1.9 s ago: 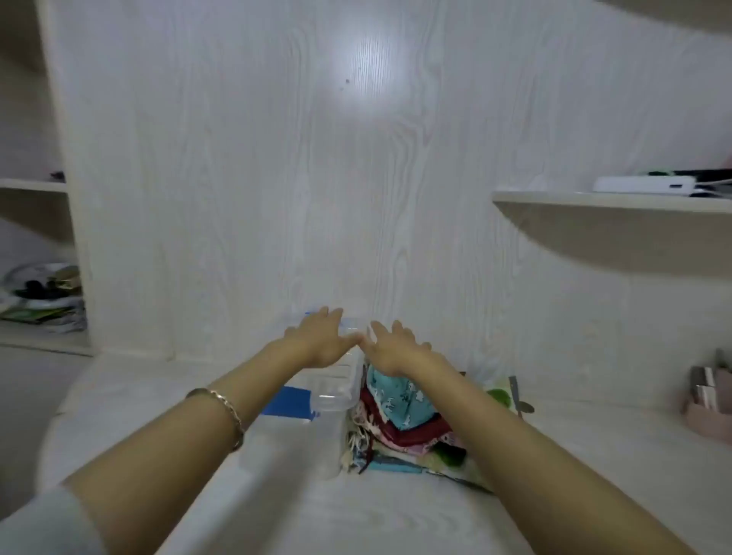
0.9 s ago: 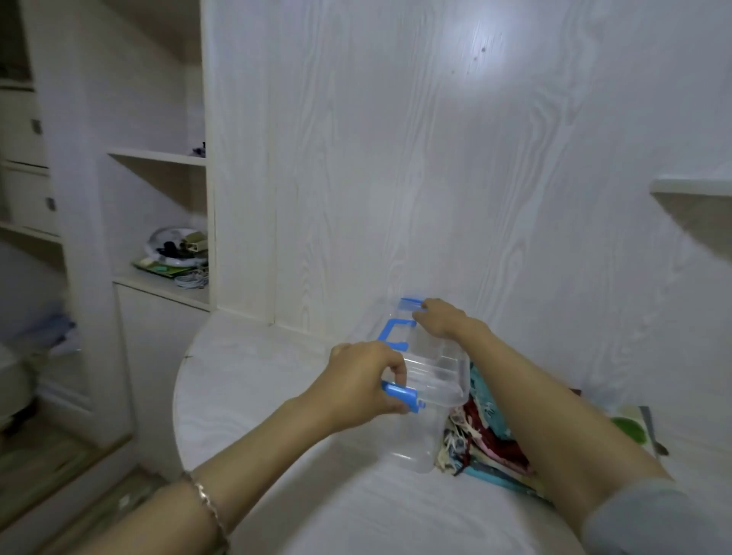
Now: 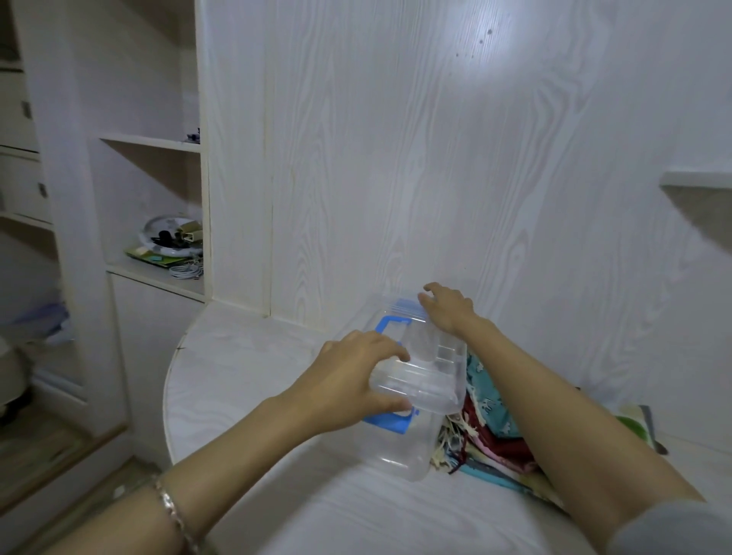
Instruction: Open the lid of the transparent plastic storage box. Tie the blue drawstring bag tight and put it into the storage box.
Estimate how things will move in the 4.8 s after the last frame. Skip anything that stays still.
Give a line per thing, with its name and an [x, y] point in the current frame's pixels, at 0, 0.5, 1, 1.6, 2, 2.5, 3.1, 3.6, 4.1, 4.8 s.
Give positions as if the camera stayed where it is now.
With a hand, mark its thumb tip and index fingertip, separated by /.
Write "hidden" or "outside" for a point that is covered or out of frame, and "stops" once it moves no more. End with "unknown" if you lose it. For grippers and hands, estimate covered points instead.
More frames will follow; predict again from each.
transparent plastic lid with blue handle: [407, 347] [396, 330] [299, 313] [290, 371] [289, 375] [292, 364] stops
blue unicorn-print drawstring bag: [489, 403] [489, 403] [489, 403] [489, 403] [489, 403] [489, 403] [519, 402] [594, 400] [601, 457] [589, 508]
left hand: [417, 398]/[412, 362] [408, 365]/[408, 338] [258, 293]/[262, 296] [238, 381]/[249, 402] [251, 376]/[243, 396] [488, 298]/[479, 312] [490, 400]/[498, 396] [546, 368]/[548, 328] [550, 380]/[559, 405] [599, 407]/[598, 431]
right hand: [423, 294]/[427, 287] [474, 282]/[463, 286] [453, 318]/[459, 311] [460, 339]/[467, 322] [457, 335]/[462, 328] [552, 369]/[538, 361] [543, 416]/[516, 395] [613, 353]/[594, 346] [660, 393]/[619, 384] [567, 444]/[564, 462]

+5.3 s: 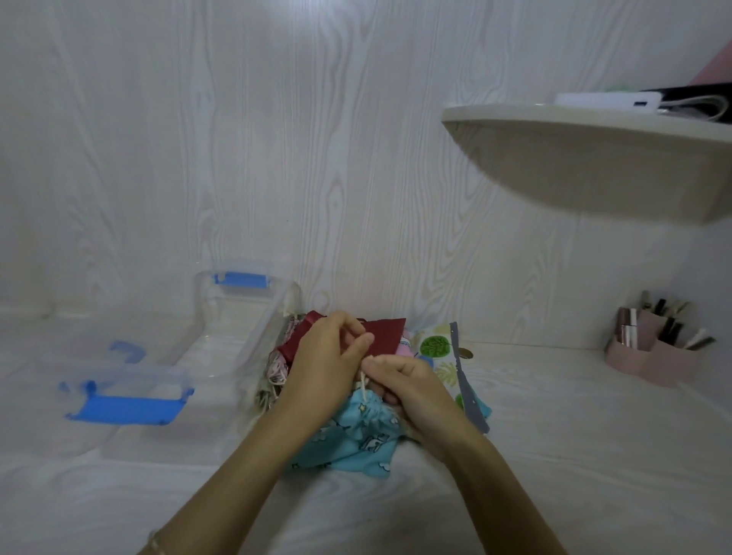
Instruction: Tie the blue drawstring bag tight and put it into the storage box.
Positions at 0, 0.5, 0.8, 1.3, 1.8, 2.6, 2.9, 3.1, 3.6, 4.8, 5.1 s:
blue unicorn-print drawstring bag: [352, 435] [348, 435] [342, 437] [339, 437] [343, 442] [354, 422] [354, 422] [355, 420] [354, 424] stops
left hand: [372, 333]/[369, 336] [376, 360]/[382, 354] [374, 370]/[364, 383] [373, 366]/[363, 375] [372, 356]/[369, 366] [373, 315]/[383, 328] [383, 368]/[386, 346] [368, 363]/[379, 359] [379, 357]/[378, 370] [375, 350]/[377, 363] [352, 353]/[355, 359]
right hand: [362, 362]/[371, 391] [370, 360]/[364, 364] [367, 366]/[363, 363] [373, 378]/[360, 388] [403, 318]/[371, 329] [356, 363]/[381, 393] [372, 356]/[358, 364] [378, 352]/[369, 361] [374, 369]/[375, 352] [372, 363]/[371, 361] [407, 363]/[401, 373]

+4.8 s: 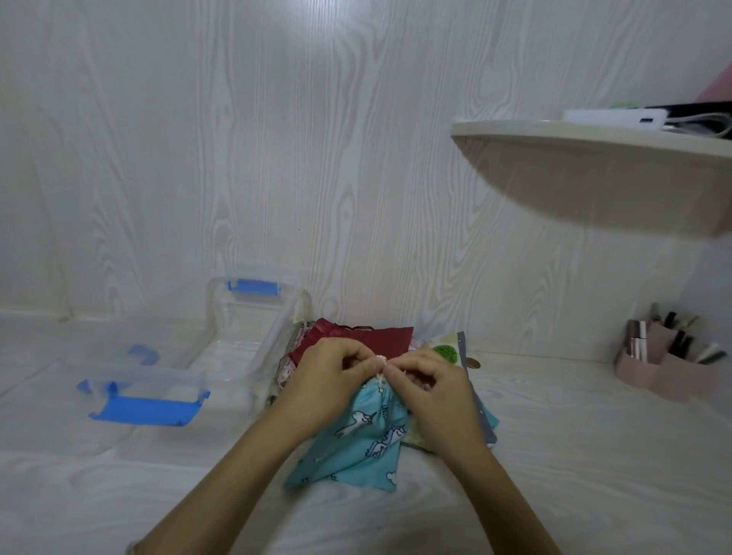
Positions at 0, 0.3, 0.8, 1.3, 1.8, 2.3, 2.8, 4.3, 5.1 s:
blue unicorn-print drawstring bag: [360, 438] [364, 435] [364, 444] [362, 450] [355, 449] [353, 451] [350, 450] [364, 450] [356, 458]
left hand: [384, 357]/[387, 371] [362, 360]/[365, 366] [373, 364]/[374, 368] [384, 382]/[399, 368] [377, 386]/[362, 364] [377, 392]/[374, 361] [378, 389]/[377, 401] [371, 350]/[384, 368] [357, 362]/[355, 389]
right hand: [382, 370]/[381, 368] [416, 371]/[410, 381] [373, 377]/[377, 404] [376, 391]/[378, 404] [371, 394]/[376, 386] [373, 396]/[367, 391] [380, 391]/[364, 387] [374, 353]/[373, 353] [386, 374]/[384, 386]

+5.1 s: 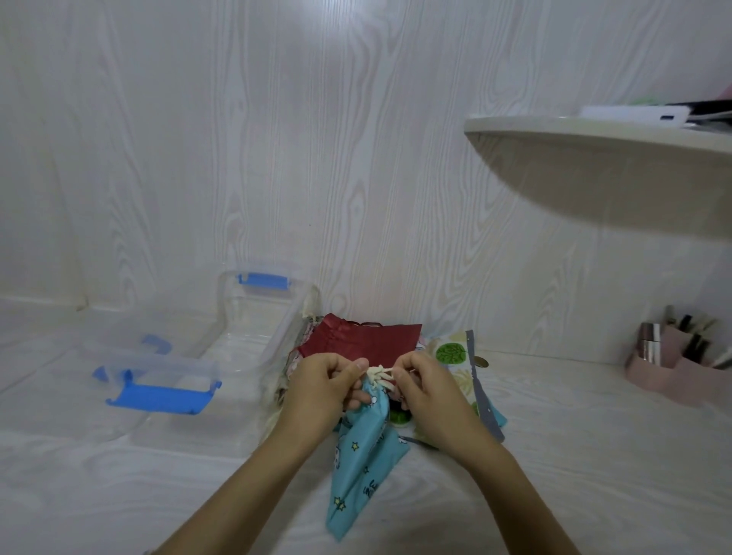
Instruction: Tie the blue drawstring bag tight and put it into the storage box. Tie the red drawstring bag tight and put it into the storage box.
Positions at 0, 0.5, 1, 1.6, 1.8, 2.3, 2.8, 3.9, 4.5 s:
blue unicorn-print drawstring bag: [364, 452] [366, 450] [365, 452] [393, 350] [382, 310] [233, 300] [223, 398] stops
red satin drawstring bag with tassels: [364, 346] [364, 346] [364, 346] [364, 346] [364, 346] [364, 346] [364, 346] [364, 346] [403, 364]
left hand: [366, 357]/[364, 383] [363, 374]/[370, 377] [351, 373]/[363, 382] [362, 303]/[393, 383] [335, 219]/[394, 289] [223, 281]/[241, 289] [212, 337]/[215, 340] [333, 311]/[340, 308] [354, 344]/[360, 343]
right hand: [395, 370]/[392, 381] [402, 366]/[395, 380] [392, 375]/[388, 390] [393, 319]/[397, 314] [363, 279]/[373, 269] [222, 284]/[224, 270] [204, 341]/[209, 351] [349, 325]/[356, 330] [415, 336]/[406, 343]

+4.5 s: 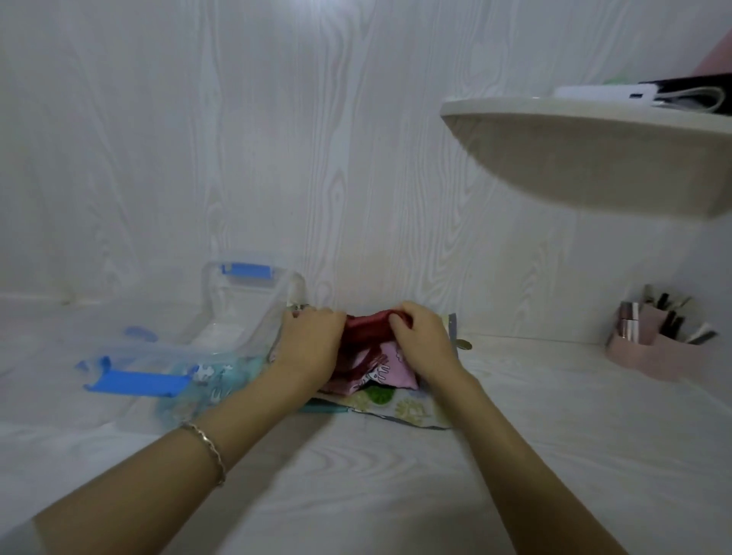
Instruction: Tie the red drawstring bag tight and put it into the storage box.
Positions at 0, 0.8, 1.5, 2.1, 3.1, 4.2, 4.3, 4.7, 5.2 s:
red satin drawstring bag with tassels: [366, 340] [377, 342] [367, 368] [375, 380] [391, 367] [396, 382] [391, 377] [380, 404] [368, 447]
left hand: [334, 328]/[341, 328] [362, 312]/[370, 325] [345, 318]/[332, 337] [351, 335]/[335, 337] [270, 213]/[286, 220] [287, 265]/[314, 254] [275, 260]/[272, 256] [318, 278]/[298, 283] [355, 310]/[355, 318]
right hand: [395, 319]/[386, 326] [395, 313]/[395, 283] [428, 322]/[419, 310] [449, 328]/[433, 325] [474, 331]/[462, 343] [487, 327]/[489, 338] [488, 326]/[493, 339] [488, 337]/[459, 317] [377, 375]/[346, 373]

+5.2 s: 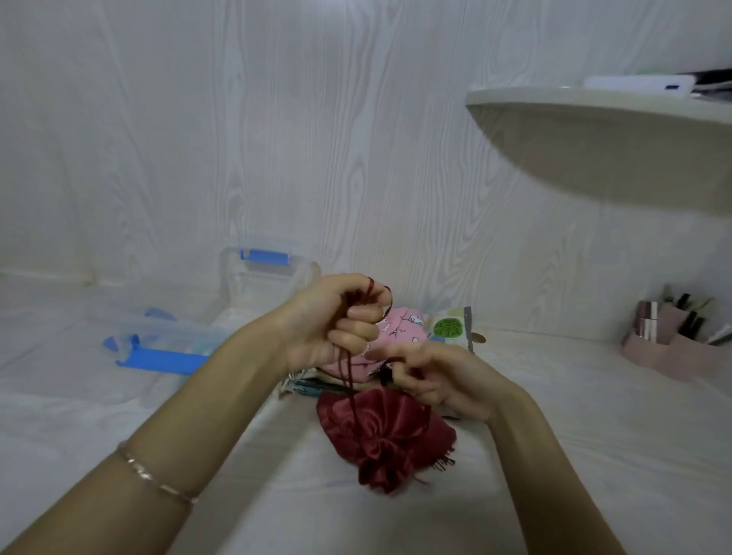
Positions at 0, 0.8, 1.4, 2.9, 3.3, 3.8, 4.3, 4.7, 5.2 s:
red satin drawstring bag with tassels: [385, 433] [376, 453] [387, 427] [393, 429] [387, 445] [394, 434] [400, 422] [405, 427] [408, 432]
left hand: [379, 297]/[380, 304] [404, 343]/[390, 374] [384, 357]/[370, 371] [379, 346]/[371, 374] [398, 337]/[393, 351] [397, 396]/[387, 393] [354, 358]/[343, 387] [401, 371]/[402, 377] [411, 383]/[402, 405]
right hand: [397, 362]/[365, 360] [390, 349]/[388, 382] [407, 374]/[378, 343] [414, 352]/[430, 385] [388, 403]/[359, 402] [396, 362]/[375, 383] [411, 356]/[396, 376] [407, 362]/[397, 372] [404, 353]/[406, 368]

